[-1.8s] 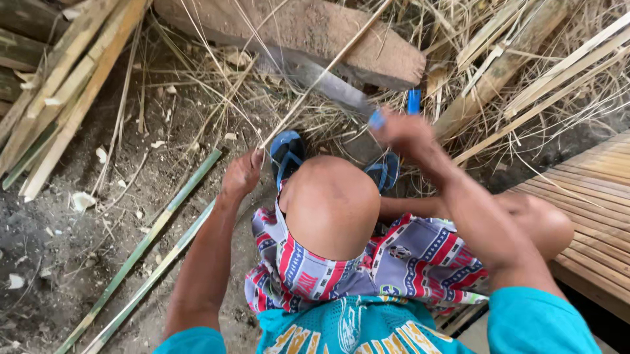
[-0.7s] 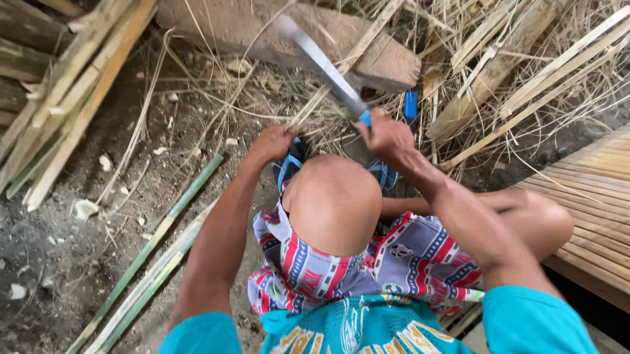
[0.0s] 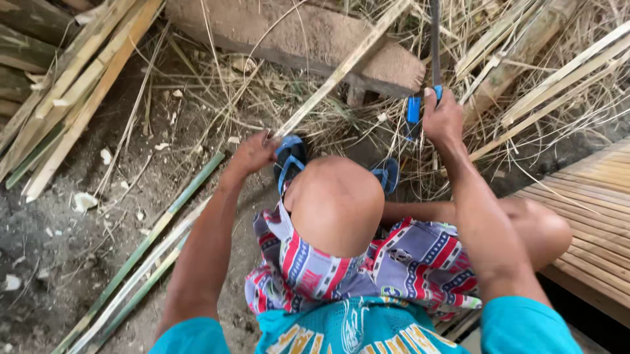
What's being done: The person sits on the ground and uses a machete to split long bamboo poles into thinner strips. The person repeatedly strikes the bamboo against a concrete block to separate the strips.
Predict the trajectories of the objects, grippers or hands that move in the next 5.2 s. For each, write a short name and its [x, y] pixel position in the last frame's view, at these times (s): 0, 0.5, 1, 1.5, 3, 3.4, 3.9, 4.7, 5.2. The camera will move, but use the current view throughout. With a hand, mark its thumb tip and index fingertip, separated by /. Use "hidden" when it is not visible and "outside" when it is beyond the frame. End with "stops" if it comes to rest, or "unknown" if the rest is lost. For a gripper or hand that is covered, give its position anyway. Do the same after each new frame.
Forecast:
machete with blue handle: [435, 47] [327, 80] [303, 123] [421, 48] [422, 40] [416, 39] [359, 49] [264, 96] [256, 84]
thin pale bamboo strip: [246, 162] [248, 161] [244, 166] [234, 182] [226, 191] [211, 198] [182, 218] [124, 302] [130, 305]
left hand: [274, 142]/[269, 145] [275, 140]/[269, 141] [280, 137]/[275, 136] [273, 145]/[268, 141] [261, 160]/[260, 145] [261, 151]/[257, 151] [303, 107]/[299, 94] [237, 171]/[230, 165] [182, 122]/[152, 105]
right hand: [435, 90]/[437, 99] [357, 129]/[370, 127] [348, 143]/[363, 137] [411, 91]/[424, 93] [412, 79]/[425, 86] [416, 89]/[428, 92] [375, 100]/[391, 92] [309, 124]/[322, 116] [291, 121]/[304, 116]

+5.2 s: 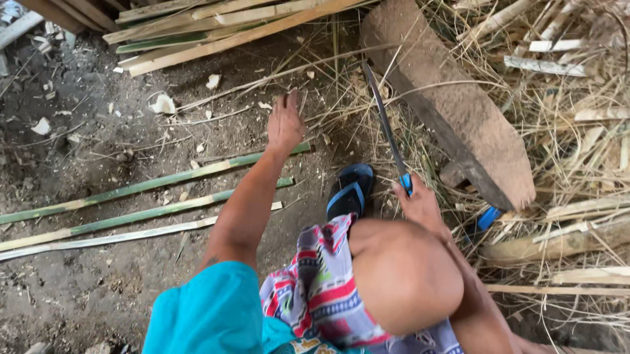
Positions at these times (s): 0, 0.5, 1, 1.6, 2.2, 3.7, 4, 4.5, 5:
machete with blue handle: [388, 133] [430, 111] [420, 125] [439, 136] outside [593, 207] [587, 199] outside [629, 294]
bunch of long thin bamboo shavings: [261, 82] [261, 82] [261, 82] [291, 119] hidden hidden hidden hidden hidden
handful of short bamboo scraps: hidden hidden hidden hidden hidden [424, 173] [415, 176] [490, 167] hidden
left hand: [302, 116]/[290, 87] [372, 84]/[350, 32] [351, 88]/[372, 70] [318, 107]/[319, 105] unknown
right hand: [395, 184]/[406, 186] [411, 166]/[419, 170] [408, 177]/[415, 176] [417, 189]/[420, 192] [534, 259]/[530, 254] [539, 241]/[521, 237] [535, 236]/[518, 236] [578, 260]/[555, 253] [548, 296]/[531, 285]

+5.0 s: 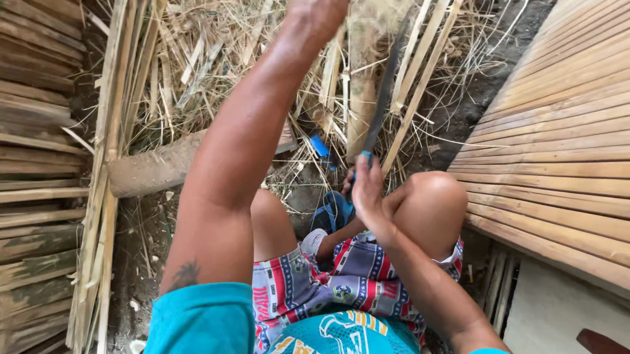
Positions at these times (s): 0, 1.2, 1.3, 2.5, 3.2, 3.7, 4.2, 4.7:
machete with blue handle: [384, 96] [144, 158] [131, 158] [186, 133] [247, 141] [255, 149] [259, 142] [238, 164]
wide pale bamboo slat: hidden hidden hidden [140, 189] [240, 193] [228, 216] [242, 191] [245, 195]
right hand: [362, 157]/[356, 162] [183, 188]/[200, 180] [172, 186]/[187, 178] [209, 167]/[222, 160] [273, 180]/[284, 172] [290, 187]/[299, 174] [296, 180]/[304, 166] [277, 191]/[293, 183]

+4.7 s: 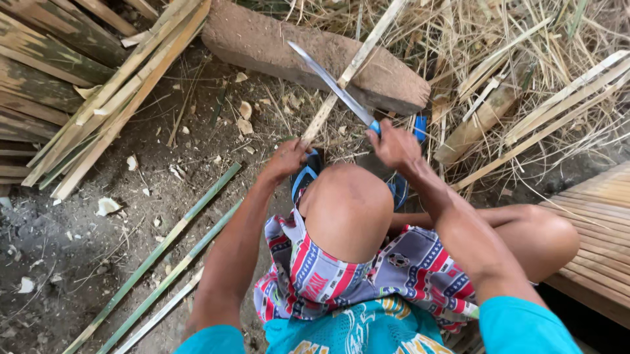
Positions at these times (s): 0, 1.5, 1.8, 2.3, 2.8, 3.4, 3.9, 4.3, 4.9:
machete with blue handle: [341, 92] [321, 104] [346, 97] [318, 132] [301, 149] [351, 84] [367, 62] [374, 60] [338, 76]
wide pale bamboo slat: [315, 126] [311, 127] [306, 137] [302, 142] [294, 146] [286, 143] [291, 136] [292, 142] [298, 121]
left hand: [306, 141]/[309, 153] [296, 154]/[297, 167] [296, 166]/[286, 172] [294, 166]/[281, 162] [283, 175]/[270, 172] [270, 191]/[256, 185] [290, 156]/[276, 153] [288, 164]/[274, 157] [287, 156]/[274, 159]
right hand: [365, 138]/[378, 139] [362, 138]/[376, 134] [376, 131]/[392, 127] [376, 149]/[387, 144] [348, 166]/[356, 155] [373, 130]/[389, 124] [384, 121]/[399, 120] [387, 112]/[399, 108] [381, 114]/[397, 108]

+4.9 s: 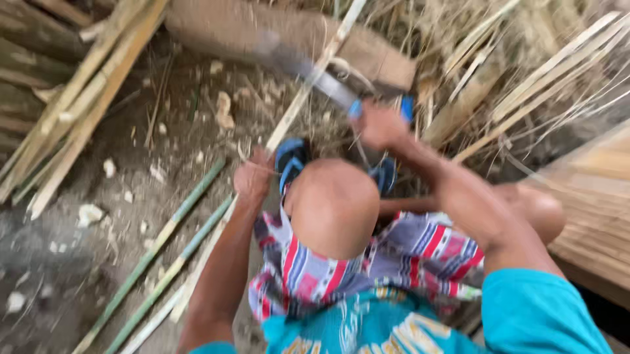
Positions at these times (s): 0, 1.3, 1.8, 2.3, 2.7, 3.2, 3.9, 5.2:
machete with blue handle: [320, 79] [329, 72] [332, 68] [350, 66] [343, 83] [292, 130] [307, 128] [302, 114]
wide pale bamboo slat: [283, 126] [280, 149] [262, 170] [261, 181] [257, 178] [269, 163] [267, 183] [281, 168]
left hand: [275, 162]/[262, 167] [271, 177]/[259, 180] [259, 192]/[247, 189] [264, 195]/[246, 190] [264, 191]/[253, 182] [280, 160]/[279, 167] [259, 189]/[257, 199] [284, 172]/[271, 172]
right hand: [366, 115]/[382, 107] [356, 109]/[370, 104] [357, 102]/[374, 98] [377, 104]/[392, 101] [370, 130]/[385, 127] [339, 149]/[355, 144] [352, 126]/[368, 123] [340, 147]/[355, 142]

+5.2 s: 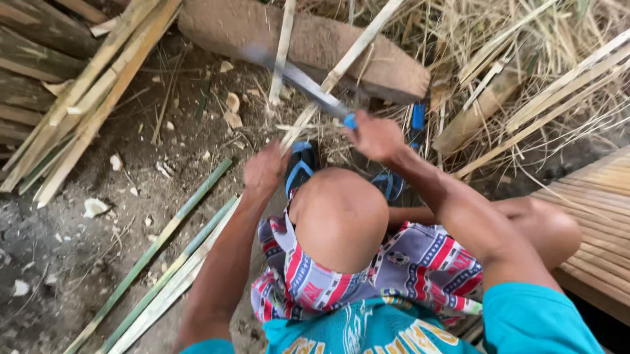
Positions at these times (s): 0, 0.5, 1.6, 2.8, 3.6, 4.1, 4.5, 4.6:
machete with blue handle: [309, 88] [377, 44] [337, 77] [367, 45] [356, 47] [378, 45] [396, 33] [394, 38]
wide pale bamboo slat: [285, 146] [285, 138] [280, 154] [268, 154] [289, 132] [294, 148] [273, 157] [277, 159]
left hand: [288, 150]/[274, 149] [299, 145]/[282, 138] [302, 135]/[301, 131] [267, 177]/[254, 169] [306, 126]/[300, 120] [293, 148]/[283, 143] [273, 177]/[278, 160] [269, 182]/[272, 164]
right hand: [349, 125]/[365, 120] [393, 89]/[410, 88] [383, 108]/[401, 104] [385, 90]/[404, 90] [378, 99]/[390, 101] [395, 82]/[410, 84] [408, 75]/[425, 79] [411, 73]/[426, 79]

